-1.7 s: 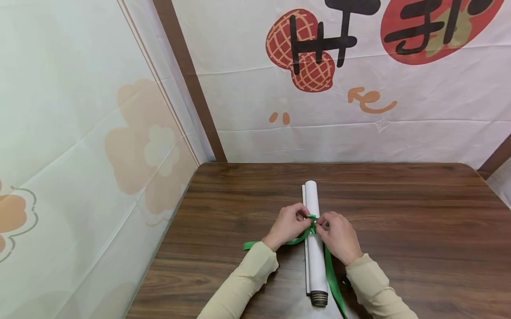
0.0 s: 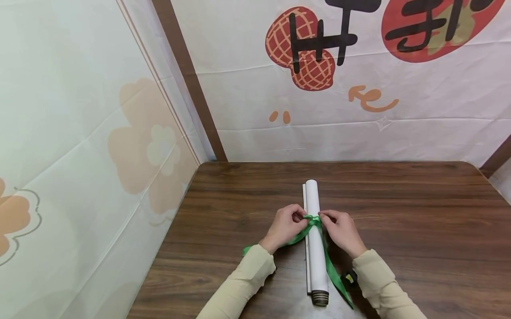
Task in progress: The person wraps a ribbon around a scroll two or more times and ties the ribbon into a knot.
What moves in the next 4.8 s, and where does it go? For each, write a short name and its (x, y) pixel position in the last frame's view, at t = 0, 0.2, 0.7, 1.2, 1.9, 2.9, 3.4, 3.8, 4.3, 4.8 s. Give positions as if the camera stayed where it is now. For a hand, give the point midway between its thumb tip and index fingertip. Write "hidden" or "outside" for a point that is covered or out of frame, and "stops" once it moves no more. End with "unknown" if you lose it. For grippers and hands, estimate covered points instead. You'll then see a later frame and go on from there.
left hand: (296, 219) (294, 220) (292, 223) (283, 222) (276, 221) (284, 206) (283, 208) (277, 210) (273, 214) unknown
right hand: (309, 213) (311, 215) (317, 215) (324, 217) (332, 221) (326, 222) (323, 227) (327, 225) (331, 222) unknown

